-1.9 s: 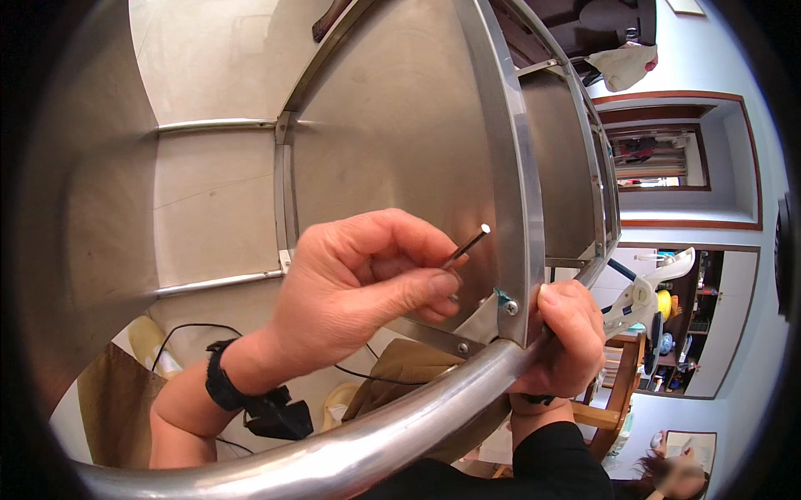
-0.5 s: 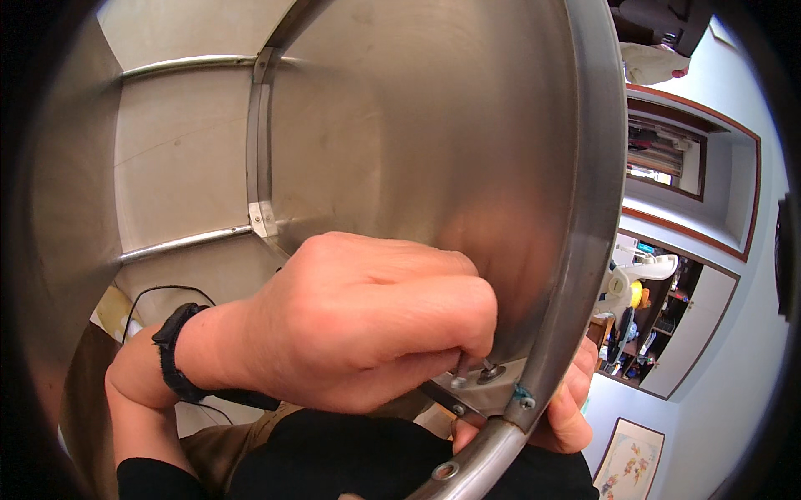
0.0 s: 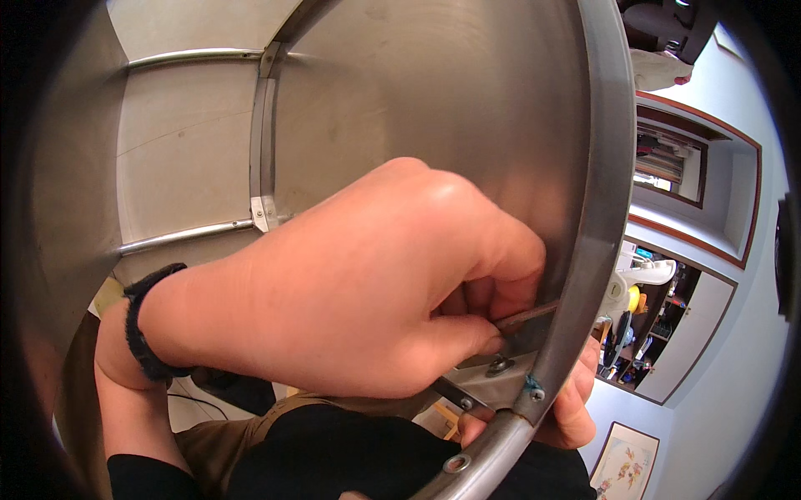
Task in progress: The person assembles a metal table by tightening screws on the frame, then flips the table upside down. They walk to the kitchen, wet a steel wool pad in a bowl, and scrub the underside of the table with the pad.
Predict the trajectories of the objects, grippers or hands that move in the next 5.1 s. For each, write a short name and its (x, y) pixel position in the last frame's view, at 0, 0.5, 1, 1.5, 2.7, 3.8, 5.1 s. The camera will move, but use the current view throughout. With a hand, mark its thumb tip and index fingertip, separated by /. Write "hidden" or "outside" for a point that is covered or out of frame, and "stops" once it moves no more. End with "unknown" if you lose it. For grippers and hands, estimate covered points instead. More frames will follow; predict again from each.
silver hex key: (519, 317) (498, 353) (487, 345) (490, 358) (469, 338) (465, 339) (402, 319)
stainless steel shelf table on casters: (494, 162) (498, 177) (494, 171) (497, 170) (497, 189) (496, 181) (493, 179)
left hand: (485, 341)/(488, 325) (472, 354)/(469, 341) (468, 356)/(471, 338) (460, 343)/(472, 345) (453, 347)/(427, 356) (435, 379)/(445, 352) (406, 319)/(439, 303)
right hand: (437, 434)/(563, 392) (428, 455)/(562, 397) (431, 435)/(557, 390) (442, 442)/(562, 393) (510, 374)/(562, 378) (431, 436)/(558, 386) (460, 405)/(564, 394)

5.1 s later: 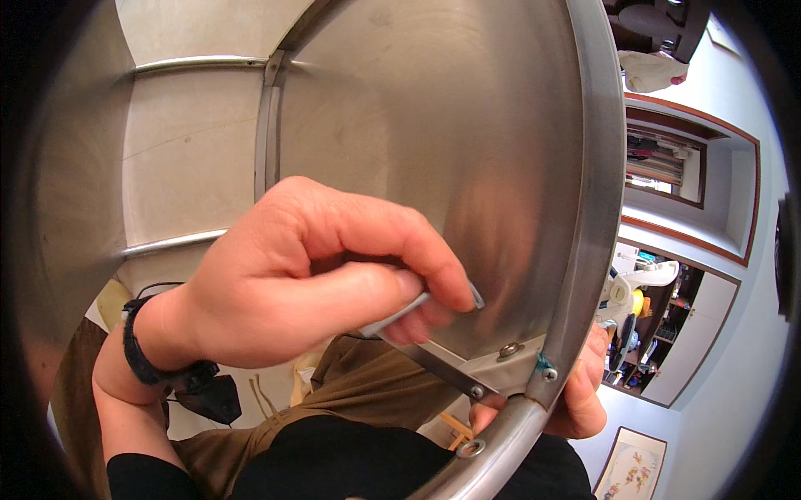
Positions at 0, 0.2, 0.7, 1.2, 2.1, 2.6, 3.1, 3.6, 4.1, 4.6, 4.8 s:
silver hex key: (411, 306) (435, 324) (496, 296) (502, 335) (514, 300) (473, 337) (519, 285) (508, 332) (495, 339) (487, 337) (492, 351)
stainless steel shelf table on casters: (494, 172) (494, 171) (497, 165) (497, 166) (494, 158) (493, 157) (491, 154) (491, 150) stops
left hand: (414, 306)/(447, 290) (434, 317)/(466, 280) (479, 336)/(493, 314) (487, 331)/(516, 321) (495, 350)/(497, 320) (463, 320)/(480, 324) (492, 334)/(489, 319) (469, 317)/(485, 325) (468, 310)/(487, 326) (463, 306)/(484, 327) (469, 319)/(486, 330)
right hand: (470, 398)/(575, 381) (445, 436)/(569, 378) (445, 439)/(576, 377) (440, 430)/(567, 376) (446, 437)/(567, 372) (447, 432)/(567, 373) (444, 429)/(562, 368) (447, 437)/(564, 371) (447, 439)/(557, 372) (451, 436)/(560, 369) (451, 444)/(563, 374)

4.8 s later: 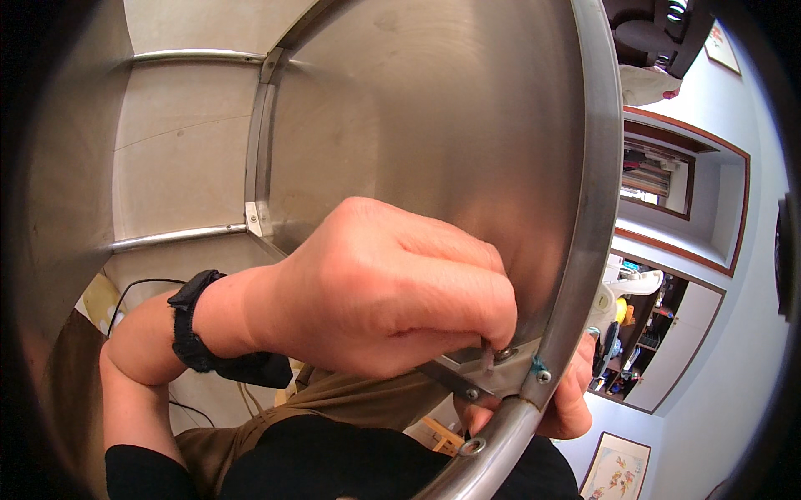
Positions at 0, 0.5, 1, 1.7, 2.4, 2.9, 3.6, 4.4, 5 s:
silver hex key: (488, 352) (503, 317) (507, 319) (501, 318) (481, 331) (441, 303) (429, 287) (428, 289) hidden
stainless steel shelf table on casters: (494, 165) (493, 167) (496, 167) (505, 174) (512, 203) (535, 162) (500, 118) (512, 119) (542, 169)
left hand: (466, 323)/(483, 333) (472, 329)/(479, 319) (481, 334)/(486, 328) (486, 329)/(506, 326) (460, 332)/(449, 336) (445, 300)/(422, 311) (429, 305)/(387, 313) (417, 311)/(400, 320) (357, 206)/(360, 223)
right hand: (446, 442)/(551, 375) (447, 445)/(553, 374) (439, 442)/(555, 379) (457, 413)/(555, 373) (452, 404)/(555, 373) (497, 344)/(533, 348) (422, 371)/(511, 323) (426, 378)/(510, 330) (496, 355)/(510, 346)

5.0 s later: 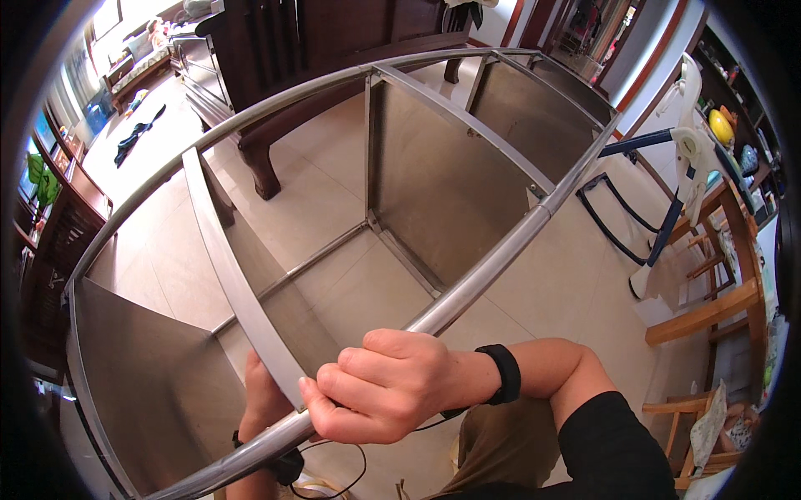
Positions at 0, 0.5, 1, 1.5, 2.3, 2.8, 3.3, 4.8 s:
silver hex key: hidden hidden (247, 469) (141, 362) hidden hidden hidden hidden
stainless steel shelf table on casters: (382, 200) (374, 193) (384, 202) (360, 183) (342, 258) (338, 253) (369, 241) (369, 241)
left hand: (289, 349)/(299, 355) (317, 444)/(312, 442) (247, 463)/(234, 453) (138, 368)/(142, 362) (104, 364)/(117, 373) (113, 349)/(119, 345) unknown
right hand: (316, 398)/(322, 387) (363, 353)/(380, 341) (373, 346)/(399, 345) (288, 325)/(300, 312) (335, 257)/(338, 259) (337, 243)/(336, 239) (356, 271)/(356, 267) (362, 350)/(371, 322)

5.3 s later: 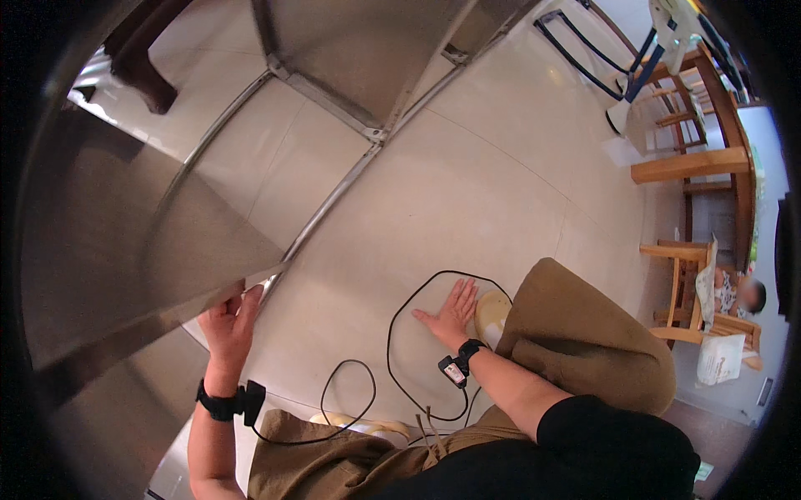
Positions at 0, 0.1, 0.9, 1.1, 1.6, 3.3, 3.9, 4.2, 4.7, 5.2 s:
stainless steel shelf table on casters: (275, 112) (275, 112) (275, 112) (275, 112) (275, 112) (305, 35) (339, 106) (341, 110) (317, 70) (277, 42)
left hand: (252, 290)/(243, 292) (249, 286)/(244, 289) outside/(264, 496) outside outside outside outside outside outside outside
right hand: (417, 311)/(463, 281) (415, 316)/(463, 283) (413, 326)/(460, 287) (411, 319)/(461, 281) (422, 274)/(447, 265) outside outside (477, 18)/(490, 15) (486, 40)/(494, 39) (724, 219)/(714, 187)

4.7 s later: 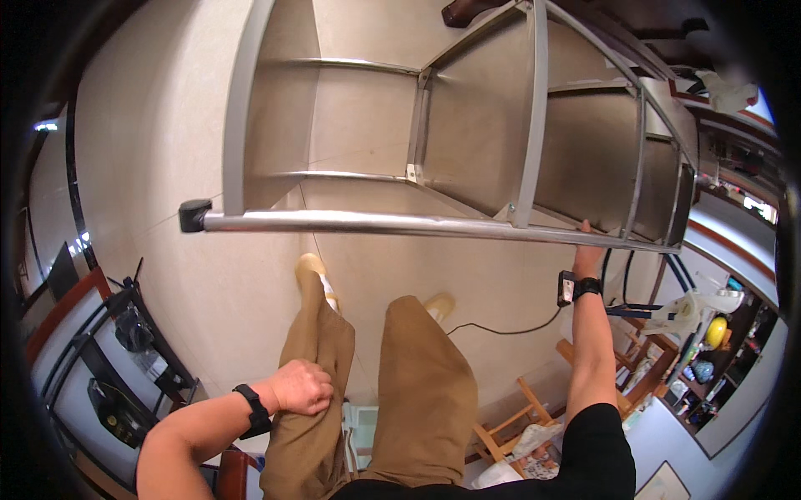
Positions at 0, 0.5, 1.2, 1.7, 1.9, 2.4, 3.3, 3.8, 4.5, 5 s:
stainless steel shelf table on casters: (526, 150) (536, 124) stops
left hand: (327, 401)/(318, 396) (341, 392)/(332, 392) (183, 386)/(194, 394) (121, 390)/(133, 398) (95, 363)/(104, 377) (105, 369)/(99, 378) (136, 362)/(138, 367) unknown
right hand: (580, 224)/(582, 224) (586, 366)/(593, 354) (522, 435)/(517, 426) outside unknown

